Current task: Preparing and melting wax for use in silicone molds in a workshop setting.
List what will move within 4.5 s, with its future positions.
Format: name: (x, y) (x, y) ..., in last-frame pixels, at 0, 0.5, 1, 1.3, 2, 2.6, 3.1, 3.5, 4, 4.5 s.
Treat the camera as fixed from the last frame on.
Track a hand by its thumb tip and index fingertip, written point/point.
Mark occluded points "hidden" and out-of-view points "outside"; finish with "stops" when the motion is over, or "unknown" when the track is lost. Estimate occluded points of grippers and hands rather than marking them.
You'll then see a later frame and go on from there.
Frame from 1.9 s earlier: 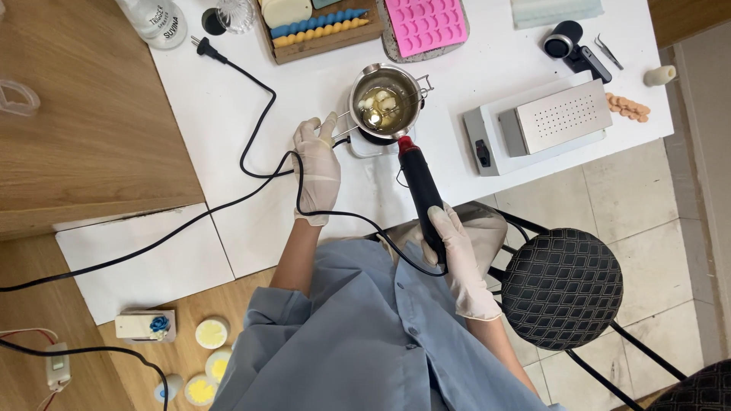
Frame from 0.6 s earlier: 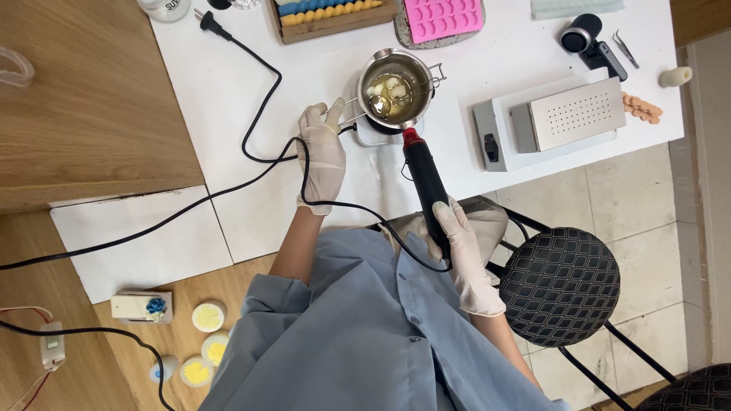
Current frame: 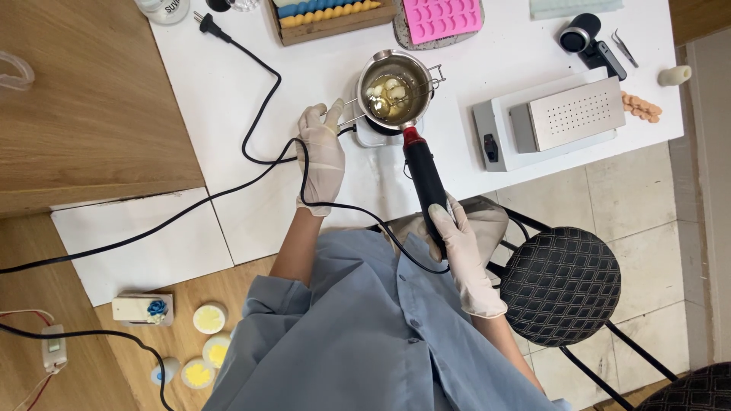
steel melting pot with wire handle: (394, 89) (394, 91) (394, 92) (394, 92) (395, 93) (393, 93) (391, 93) (388, 94) (387, 95) (381, 97)
left hand: (330, 128)/(339, 102) (330, 129)/(340, 103) (329, 130)/(339, 102) (329, 127)/(338, 102) (330, 130)/(340, 101) (325, 127)/(336, 89) (323, 116)/(335, 87) (318, 121)/(334, 83) (316, 119)/(332, 80) (308, 114)/(329, 78)
right hand: (436, 208)/(438, 192) (438, 206)/(439, 190) (439, 205)/(439, 190) (441, 207)/(437, 192) (440, 209)/(435, 194) (443, 212)/(436, 199) (444, 209)/(439, 194) (440, 208)/(432, 196) (442, 207)/(437, 194) (437, 206)/(422, 201)

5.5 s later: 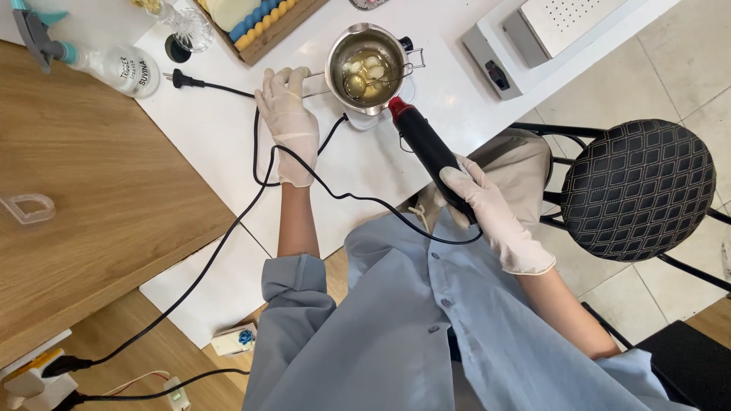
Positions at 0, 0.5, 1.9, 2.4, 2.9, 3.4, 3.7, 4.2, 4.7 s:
black heat gun with red nozzle: (435, 156) (445, 154) (437, 169) (453, 150) (452, 151) (455, 148) (464, 150) (446, 182) (445, 173)
steel melting pot with wire handle: (365, 69) (367, 74) (368, 77) (369, 77) (369, 79) (370, 81) (371, 82) (365, 66) (372, 85)
left hand: (294, 110)/(306, 70) (292, 106)/(308, 72) (296, 105)/(308, 73) (296, 106)/(309, 73) (299, 106)/(312, 73) (299, 107)/(313, 75) (301, 116)/(310, 86) (384, 151)/(391, 147) (422, 166)/(423, 153)
right hand: (449, 168)/(441, 159) (458, 169)/(445, 162) (458, 184)/(443, 167) (468, 166)/(460, 148) (467, 166)/(457, 151) (471, 163)/(460, 149) (476, 165)/(470, 152) (482, 187)/(451, 198) (474, 173)/(452, 208)

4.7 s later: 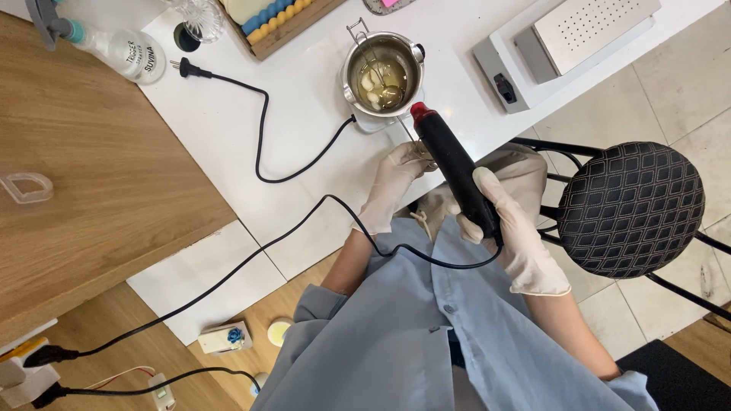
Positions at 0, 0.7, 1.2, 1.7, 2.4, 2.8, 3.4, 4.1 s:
black heat gun with red nozzle: (456, 168) (456, 169) (460, 170) (465, 171) (430, 179) (413, 179) (408, 178) (406, 175)
left hand: (427, 161)/(428, 148) (437, 166)/(435, 148) (442, 165)/(441, 148) (447, 154)/(445, 143) (480, 117)/(475, 107) (479, 120)/(473, 110) (438, 148)/(433, 139) (430, 158)/(425, 150)
right hand: (486, 171)/(459, 204) (487, 170)/(460, 195) (490, 171)/(462, 190) (498, 173)/(469, 190) (456, 182)/(427, 213) (435, 187)/(412, 217) (429, 189)/(407, 214) (426, 188)/(405, 205)

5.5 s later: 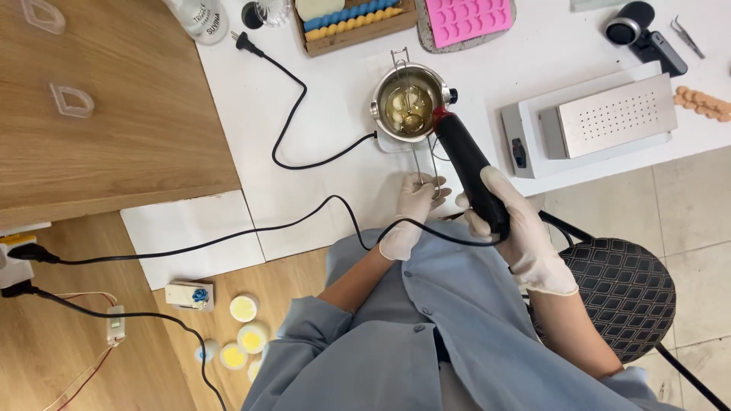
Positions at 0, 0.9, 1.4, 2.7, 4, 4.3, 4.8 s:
black heat gun with red nozzle: (469, 169) (462, 153) (473, 157) (353, 193) (278, 174) stops
steel melting pot with wire handle: (410, 103) (394, 90) stops
left hand: (432, 186)/(430, 178) (418, 184)/(405, 167) (412, 190)/(398, 173) (402, 250)/(397, 258) (43, 225)/(4, 223) (98, 224)/(46, 205) (71, 187)/(59, 189)
right hand: (493, 171)/(467, 180) (482, 165)/(454, 155) (480, 176)/(464, 166) (367, 209)/(375, 201) (79, 215)/(72, 185) (82, 219)/(113, 218) (243, 203)/(252, 194)

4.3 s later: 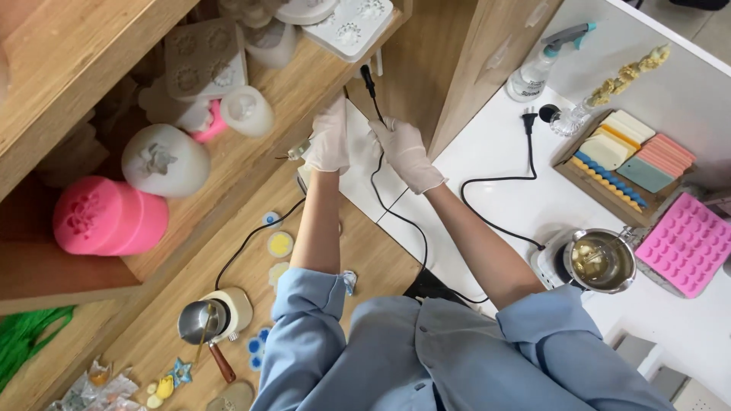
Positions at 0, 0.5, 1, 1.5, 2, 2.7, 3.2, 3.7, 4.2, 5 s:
hot plate's black power cord with plug: (529, 120) (529, 120) (529, 120) (514, 106) (502, 124) (337, 78) (338, 80) (337, 83) (334, 85) hidden
left hand: (327, 122)/(331, 87) (338, 92)/(328, 84) (304, 106)/(301, 102) (299, 122)/(296, 103) (317, 102)/(306, 89) (314, 132)/(309, 86) (316, 101)/(307, 89) (314, 102)/(298, 101) (314, 103)/(300, 100) (315, 119)/(302, 106)
right hand: (372, 123)/(373, 139) (403, 213)/(408, 214) (491, 156)/(504, 142) (529, 100)/(521, 107) (496, 135)/(490, 124) (329, 86)/(326, 99) (327, 89)/(327, 104) (319, 92)/(321, 108) stops

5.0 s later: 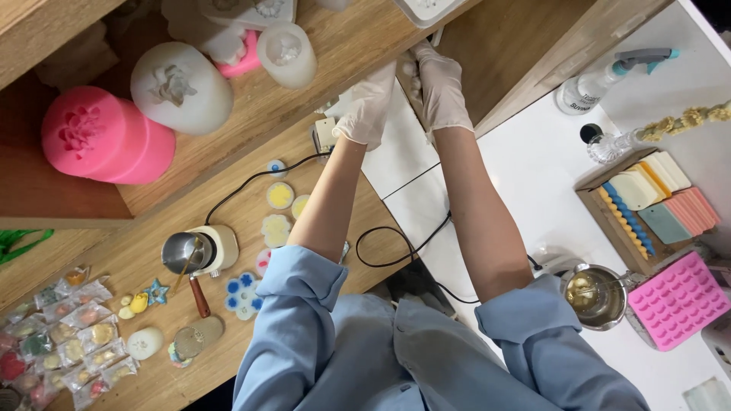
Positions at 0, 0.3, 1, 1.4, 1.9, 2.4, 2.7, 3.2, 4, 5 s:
small cream bubble-shaped wax piece: hidden hidden hidden hidden (410, 243) (531, 393) outside outside (630, 387) (633, 388)
thin metal stirring spoon: (580, 295) (580, 295) (580, 295) (580, 295) (580, 295) (580, 295) (580, 295) (580, 295) hidden outside
left hand: (386, 65)/(377, 46) (420, 115)/(405, 91) (337, 167)/(322, 149) (335, 170)/(327, 161) (412, 251)/(410, 234) (524, 408)/(530, 372) outside outside outside/(608, 407) outside/(588, 379)
right hand: (412, 35)/(406, 53) (421, 22)/(416, 46) (464, 271)/(471, 251) (528, 292)/(530, 274) (484, 320)/(482, 300) outside/(561, 393) outside outside (630, 395)/(641, 384) (682, 391)/(691, 385)

